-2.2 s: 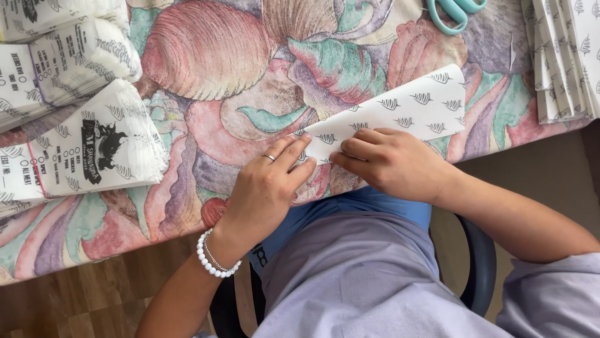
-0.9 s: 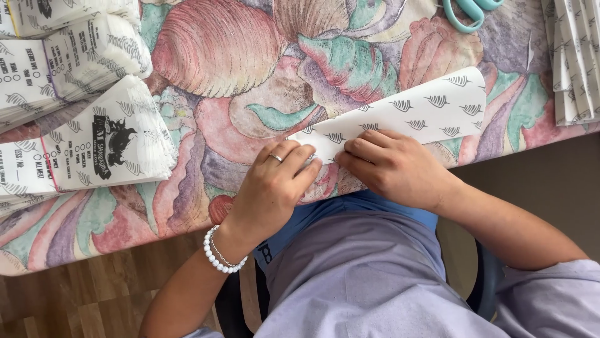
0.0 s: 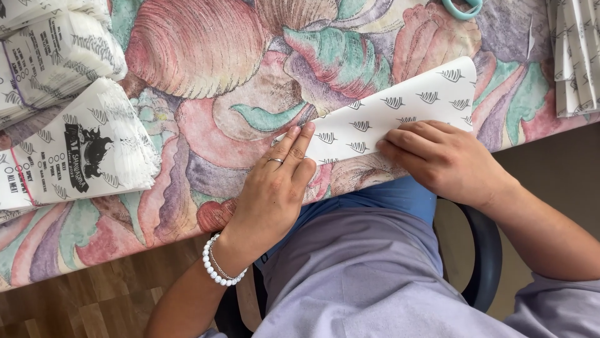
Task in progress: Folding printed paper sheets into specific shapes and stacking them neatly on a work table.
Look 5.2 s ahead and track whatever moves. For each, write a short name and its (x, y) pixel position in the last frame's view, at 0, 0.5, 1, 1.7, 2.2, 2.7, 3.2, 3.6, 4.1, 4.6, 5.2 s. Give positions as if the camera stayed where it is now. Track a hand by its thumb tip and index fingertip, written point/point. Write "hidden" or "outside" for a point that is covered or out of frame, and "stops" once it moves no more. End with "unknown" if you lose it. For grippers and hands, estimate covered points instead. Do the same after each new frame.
folded white leaf-print paper: (386, 113) (387, 113) (376, 120) (385, 111) (379, 107) (381, 116) (383, 124) (415, 141) (491, 56) outside outside
left hand: (302, 169)/(306, 176) (304, 166)/(310, 167) (303, 166)/(306, 169) (289, 174)/(341, 149) (291, 175)/(336, 146) (296, 175)/(333, 150) (325, 134)/(318, 124) (357, 149)/(353, 146) (476, 37)/(457, 28) outside outside
right hand: (391, 149)/(383, 145) (370, 150)/(366, 136) (378, 105)/(356, 105) (417, 138)/(409, 135) (345, 146)/(331, 99) (443, 63)/(448, 53) (402, 94)/(418, 50) (457, 119)/(460, 128) (525, 51)/(549, 54) outside outside

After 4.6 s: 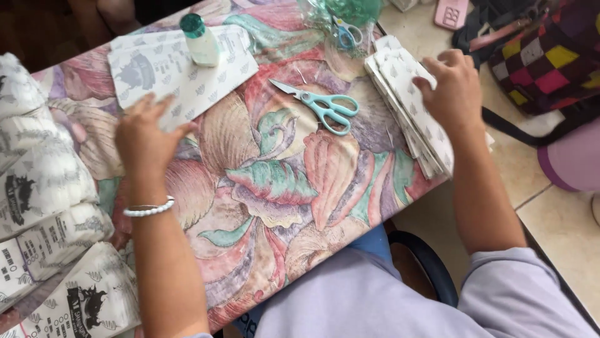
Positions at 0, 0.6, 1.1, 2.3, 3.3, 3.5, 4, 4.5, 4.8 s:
folded white leaf-print paper: (422, 101) (430, 115) stops
white leaf-print paper sheets with logo: (183, 73) (172, 76) (171, 74) (175, 79) (177, 75) (174, 74) (168, 83) (172, 100) (162, 99)
left hand: (196, 126)/(171, 95) (163, 114)/(131, 109) (151, 128)/(133, 109) (153, 117)/(99, 110) (160, 115)/(155, 115) (159, 116)/(152, 116) (155, 112)/(85, 100) (112, 94)/(109, 128) (112, 98)/(112, 98)
right hand: (416, 79)/(422, 59) (189, 107)/(193, 104) (191, 88)/(172, 71) (170, 104)/(176, 102) (176, 110)/(173, 103) (174, 106)/(174, 103) (181, 90)/(158, 59) (168, 88)/(169, 50) (185, 52)/outside

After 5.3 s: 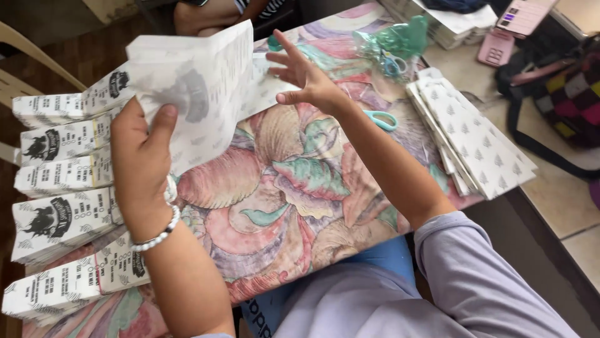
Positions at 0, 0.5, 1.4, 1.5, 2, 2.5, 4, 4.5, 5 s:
white leaf-print paper sheets with logo: (202, 94) (259, 151) (300, 176) (305, 183) (319, 188) (329, 190) (326, 191) stops
left hand: (173, 103)/(173, 89) (212, 149)/(213, 136) (245, 192)/(246, 189) (243, 194)/(246, 192) (258, 204)/(259, 197) (269, 215)/(267, 220) (267, 217)/(266, 210) (256, 212)/(260, 206) (257, 215)/(262, 210)
right hand: (278, 98)/(278, 32) (306, 171)/(309, 138) (355, 177)/(383, 139) (359, 176)/(387, 137) (376, 180)/(401, 148) (391, 181)/(413, 149) (376, 193)/(397, 165) (371, 196)/(388, 168) (371, 194)/(385, 170)

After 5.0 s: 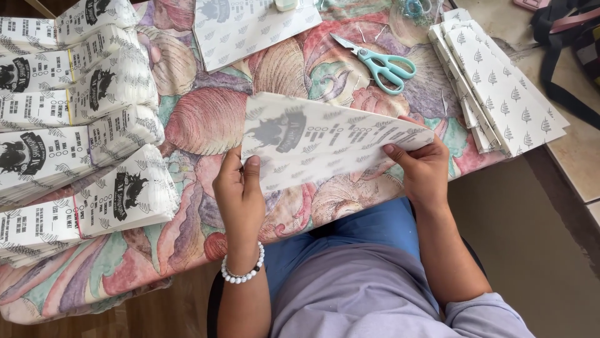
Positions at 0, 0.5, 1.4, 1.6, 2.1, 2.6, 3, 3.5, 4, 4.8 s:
white leaf-print paper sheets with logo: (326, 139) (328, 140) (317, 157) (341, 192) (341, 172) (339, 173) (336, 177) (332, 185) (331, 189) (335, 180)
left hand: (251, 160)/(256, 155) (249, 158)/(256, 153) (256, 175)/(256, 193) (263, 200)/(256, 182) (292, 135)/(301, 136) (276, 140)/(282, 143) (281, 148)/(285, 145) (266, 150)/(273, 148) (298, 160)/(302, 143) (295, 164)/(295, 138)
right hand: (381, 146)/(399, 119) (371, 150)/(390, 119) (348, 100)/(345, 104) (337, 137)/(332, 138) (324, 133)/(319, 131) (332, 137)/(326, 137) (333, 141)/(313, 143) (328, 145)/(308, 142) (328, 144)/(312, 144) (367, 125)/(356, 129)

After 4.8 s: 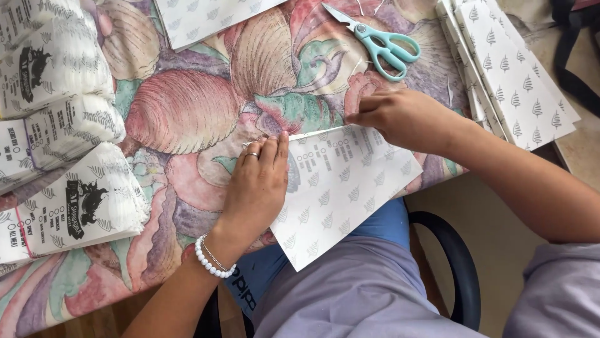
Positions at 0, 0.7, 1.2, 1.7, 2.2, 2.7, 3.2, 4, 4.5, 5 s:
left hand: (285, 166)/(285, 136) (282, 170)/(293, 137) (296, 163)/(307, 135) (301, 160)/(316, 131) (302, 152)/(314, 133) (307, 156)/(323, 132) (308, 158)/(325, 131) (297, 170)/(295, 140) (304, 170)/(297, 141) (356, 137)/(352, 114)
right hand: (368, 120)/(354, 124) (363, 134)/(328, 132) (377, 121)/(365, 123) (384, 131)/(362, 131) (379, 133)/(345, 130) (380, 131)/(377, 133) (402, 130)/(394, 127) (361, 147)/(363, 143) (387, 137)/(375, 136) (388, 127)/(383, 130)

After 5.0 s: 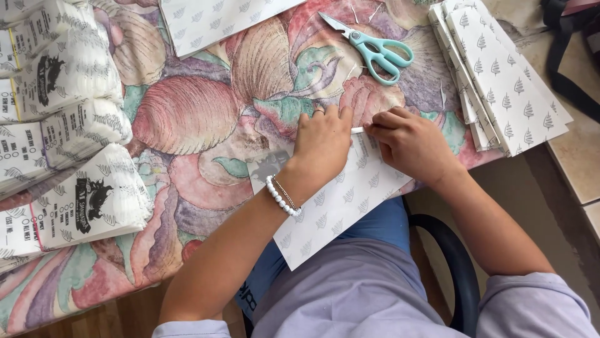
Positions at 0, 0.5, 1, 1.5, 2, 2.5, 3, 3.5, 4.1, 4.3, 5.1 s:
white leaf-print paper sheets with logo: (323, 190) (341, 107) (327, 110) (326, 159) (313, 155) (310, 152) (300, 137) (303, 158) (313, 170) stops
left hand: (348, 143)/(344, 120) (289, 116)/(287, 103) (270, 173)/(249, 123) (262, 148)/(265, 143) (241, 166)/(246, 157) (215, 187)/(223, 180) (216, 173)/(223, 163) (225, 174)/(231, 168) (261, 220)/(265, 208) (259, 217)/(262, 210) (260, 223)/(265, 215)
right hand: (378, 133)/(373, 136) (370, 106)/(374, 68) (359, 117)/(364, 78) (311, 138)/(297, 126) (301, 218)/(297, 217) (355, 149)/(382, 74) (346, 139)/(351, 95) (319, 194)/(327, 183) (286, 234)/(280, 220) (296, 228)/(288, 223) (318, 195)/(316, 196)

